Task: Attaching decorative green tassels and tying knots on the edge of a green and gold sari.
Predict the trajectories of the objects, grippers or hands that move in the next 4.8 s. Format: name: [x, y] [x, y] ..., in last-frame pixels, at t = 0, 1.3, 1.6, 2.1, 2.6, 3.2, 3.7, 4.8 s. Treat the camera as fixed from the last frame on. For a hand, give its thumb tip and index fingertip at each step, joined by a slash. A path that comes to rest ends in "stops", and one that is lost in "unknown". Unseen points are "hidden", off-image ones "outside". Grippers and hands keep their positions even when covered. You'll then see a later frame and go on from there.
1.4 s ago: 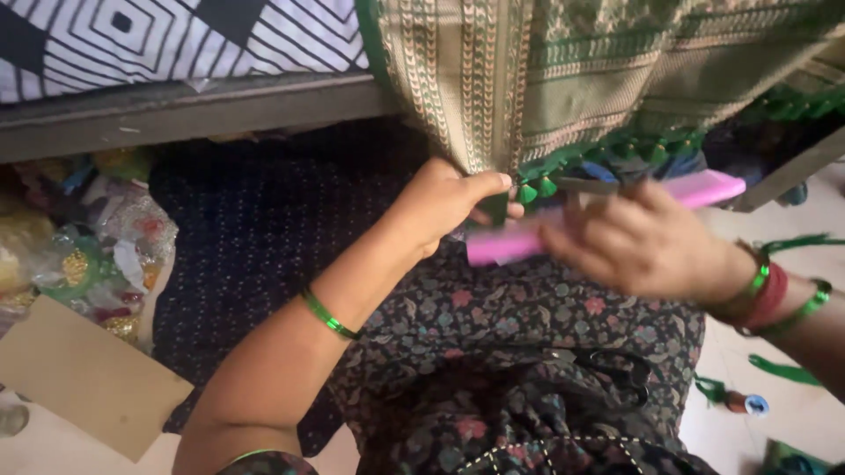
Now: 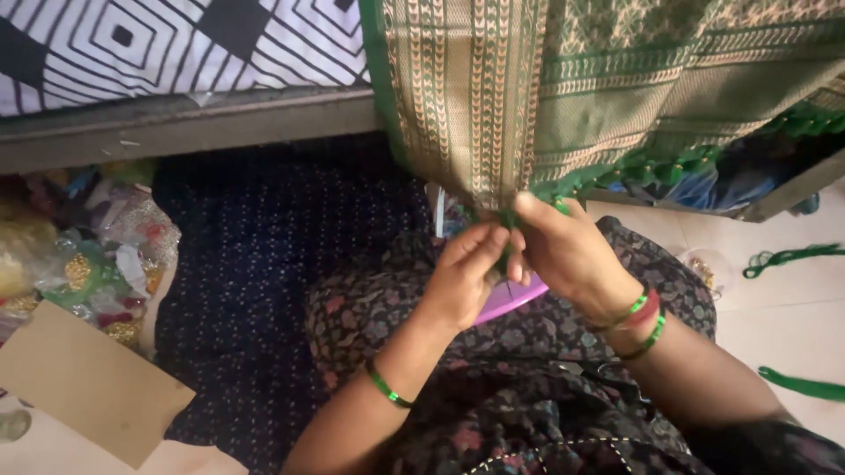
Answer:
green and gold sari: [568, 92] [568, 96] [563, 92] [559, 74] [555, 86] [532, 112] [538, 117] [547, 94]
left hand: [497, 234]/[517, 246] [516, 226]/[521, 234] [505, 224]/[503, 220] [504, 213]/[500, 222] [484, 204]/[497, 209] [489, 215]/[501, 218] [496, 207]/[502, 217] [485, 214]/[485, 208]
right hand: [533, 206]/[514, 222] [524, 242]/[507, 260] [685, 161]/[682, 176] [572, 198]/[571, 212] [788, 261]/[783, 256] [511, 284]/[483, 235] [603, 290]/[594, 250] [480, 196]/[477, 184]

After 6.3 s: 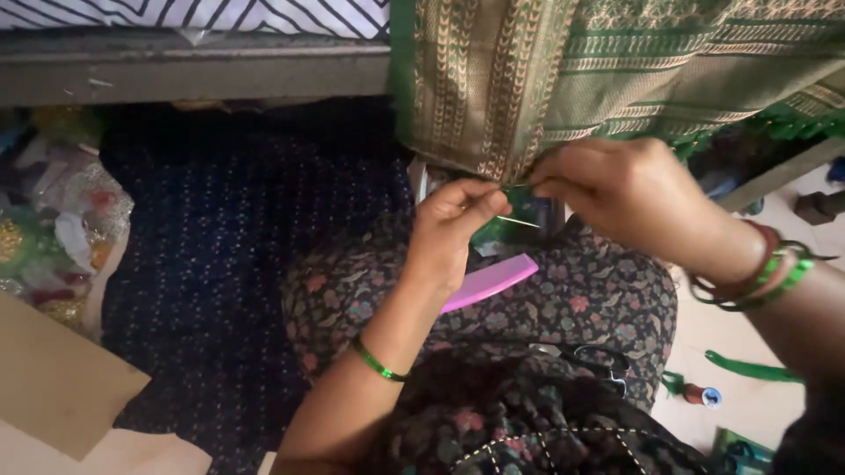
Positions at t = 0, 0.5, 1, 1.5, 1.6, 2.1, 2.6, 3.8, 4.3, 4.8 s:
green and gold sari: [588, 69] [615, 60] [588, 74] [575, 76] [576, 77] [574, 76] [588, 65] [574, 73] stops
sewing needle: [519, 222] hidden hidden hidden hidden hidden [526, 181] hidden hidden hidden
left hand: [498, 198]/[500, 191] [508, 195]/[506, 183] [514, 194]/[507, 185] [515, 196]/[507, 189] [505, 196]/[496, 188] [517, 200]/[510, 198] [517, 202]/[515, 196] [517, 216]/[510, 208] [497, 185]/[517, 155] [491, 176]/[483, 179]
right hand: [550, 188]/[547, 178] [515, 166]/[513, 158] [538, 178]/[533, 176] [528, 181]/[520, 183] [525, 182]/[520, 183] [522, 182]/[529, 176] [560, 188]/[538, 172] [533, 175]/[547, 165] [547, 191]/[548, 181] [558, 197]/[527, 183]

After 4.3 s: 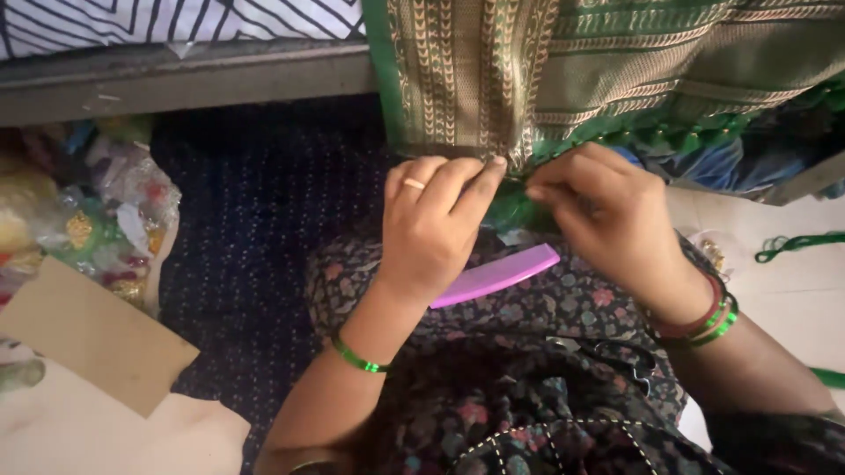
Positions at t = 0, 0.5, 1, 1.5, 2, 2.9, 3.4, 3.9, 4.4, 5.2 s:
black-handled scissors: [581, 346] [581, 346] [581, 346] [581, 346] [581, 346] [581, 346] [557, 363] [624, 361] [568, 235] [660, 206]
green and gold sari: [561, 69] [564, 65] [559, 63] [566, 62] [559, 69] [549, 79] [522, 111] [509, 102] [532, 56] [560, 49]
left hand: [486, 190]/[502, 159] [482, 180]/[475, 184] [504, 189]/[505, 184] [494, 189]/[494, 189] [503, 201]/[501, 199] [491, 217]/[489, 210] [473, 205]/[467, 203] [469, 172]/[461, 173] [454, 157]/[449, 160] [497, 127]/[499, 139]
right hand: [539, 193]/[539, 183] [552, 198]/[518, 186] [541, 198]/[537, 191] [518, 182]/[502, 174] [526, 212]/[518, 185] [511, 229]/[511, 225] [608, 406]/[591, 380] [649, 416]/[633, 384] [617, 297]/[620, 296] [690, 272]/[713, 243]

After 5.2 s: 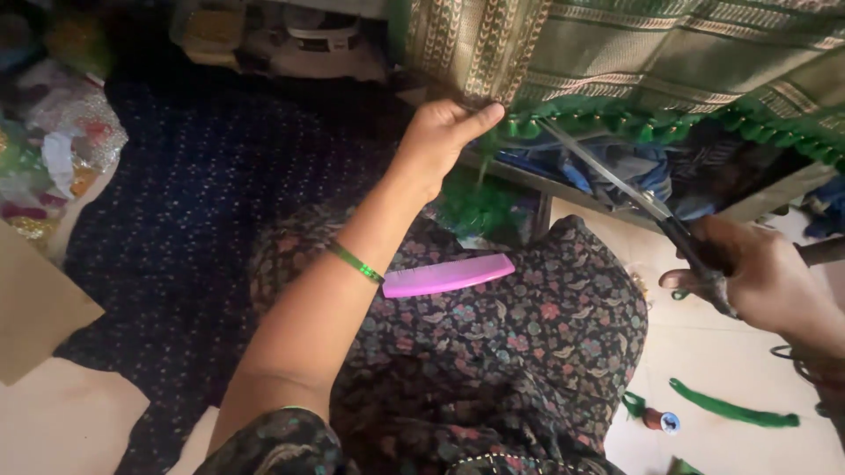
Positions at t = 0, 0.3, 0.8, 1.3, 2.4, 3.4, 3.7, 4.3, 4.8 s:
black-handled scissors: [659, 211] [623, 202] [579, 154] [564, 202] [516, 373] stops
green and gold sari: [574, 47] [571, 47] [571, 47] [568, 54] [526, 66] [514, 61] [513, 54] [466, 46] [466, 46]
green thread tassel: hidden hidden hidden hidden hidden hidden hidden [730, 284] [697, 355]
left hand: [504, 116]/[503, 129] [487, 127]/[494, 127] [484, 133]/[495, 134] [451, 166]/[457, 167] [440, 116]/[450, 119] [492, 102]/[498, 102] [477, 148]/[479, 132] [327, 173]/[332, 171] [383, 218]/[379, 216]
right hand: [666, 279]/[688, 255] [629, 269]/[659, 221] [584, 228]/[621, 184] [588, 260]/[624, 233] [504, 216]/[507, 197] [493, 224]/[490, 213] [493, 221]/[490, 213] [691, 289]/[734, 278] [664, 355]/[693, 345]

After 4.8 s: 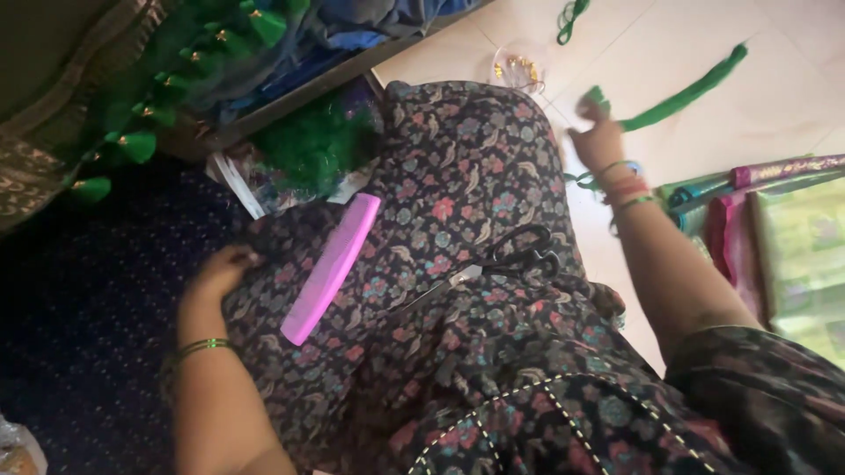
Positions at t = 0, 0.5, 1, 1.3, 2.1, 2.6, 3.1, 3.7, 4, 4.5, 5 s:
green thread tassel: [594, 102] [559, 108] stops
green thread tassel: [584, 181] [584, 181] [584, 181] [584, 181] [584, 181] [589, 176] [577, 151] [559, 114] [566, 103] [596, 37] [508, 71]
left hand: [253, 251]/[252, 250] [245, 257]/[229, 266] [257, 268]/[226, 281] [245, 266]/[218, 275] [241, 257]/[228, 261] [244, 254]/[224, 265] [238, 262]/[226, 273] [236, 234]/[232, 235] [256, 249]/[247, 246] [255, 242]/[244, 229] [267, 228]/[258, 221]
right hand: [569, 129]/[584, 97] [613, 172]/[614, 156] [610, 195]/[619, 199] [595, 184]/[604, 187] [591, 187]/[605, 185] [606, 176]/[610, 167] [562, 195]/[562, 188] [608, 74]/[610, 58] [606, 96]/[609, 99] [604, 95]/[613, 95] [534, 47]/[535, 49]

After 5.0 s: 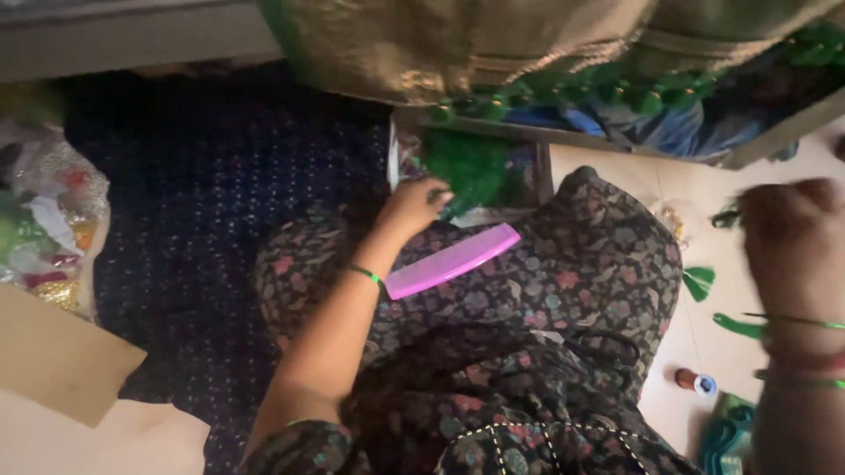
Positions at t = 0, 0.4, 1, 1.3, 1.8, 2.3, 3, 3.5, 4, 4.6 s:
black-handled scissors: [552, 338] [552, 338] [552, 338] [552, 338] [552, 338] [552, 338] [552, 338] [552, 338] [552, 338] [596, 334]
green and gold sari: [488, 46] [488, 46] [488, 46] [488, 46] [488, 46] [488, 46] [571, 40] [572, 50] [540, 64] [514, 78]
green thread tassel: [727, 218] [525, 203] [559, 212] [562, 236] [564, 220] [561, 243] [501, 200] [504, 204] [585, 237] [657, 267]
sewing needle: hidden hidden [626, 150] [630, 156] [619, 162] [560, 177] hidden hidden [626, 219] [590, 258]
left hand: [449, 196]/[444, 187] [516, 219]/[524, 205] [546, 243]/[547, 231] [543, 214]/[556, 185] [555, 243]/[559, 231] [542, 252]/[526, 240] [468, 154]/[466, 161] [479, 185]/[483, 159] [500, 128]/[511, 106] [461, 110]/[472, 104]
right hand: [763, 215]/[762, 217] [541, 196]/[540, 185] [626, 154]/[623, 163] [637, 157]/[626, 161] [612, 174]/[606, 179] [565, 214]/[562, 203] [504, 182]/[496, 174] [514, 184]/[507, 174] [657, 231]/[651, 226] [656, 375]/[646, 339]

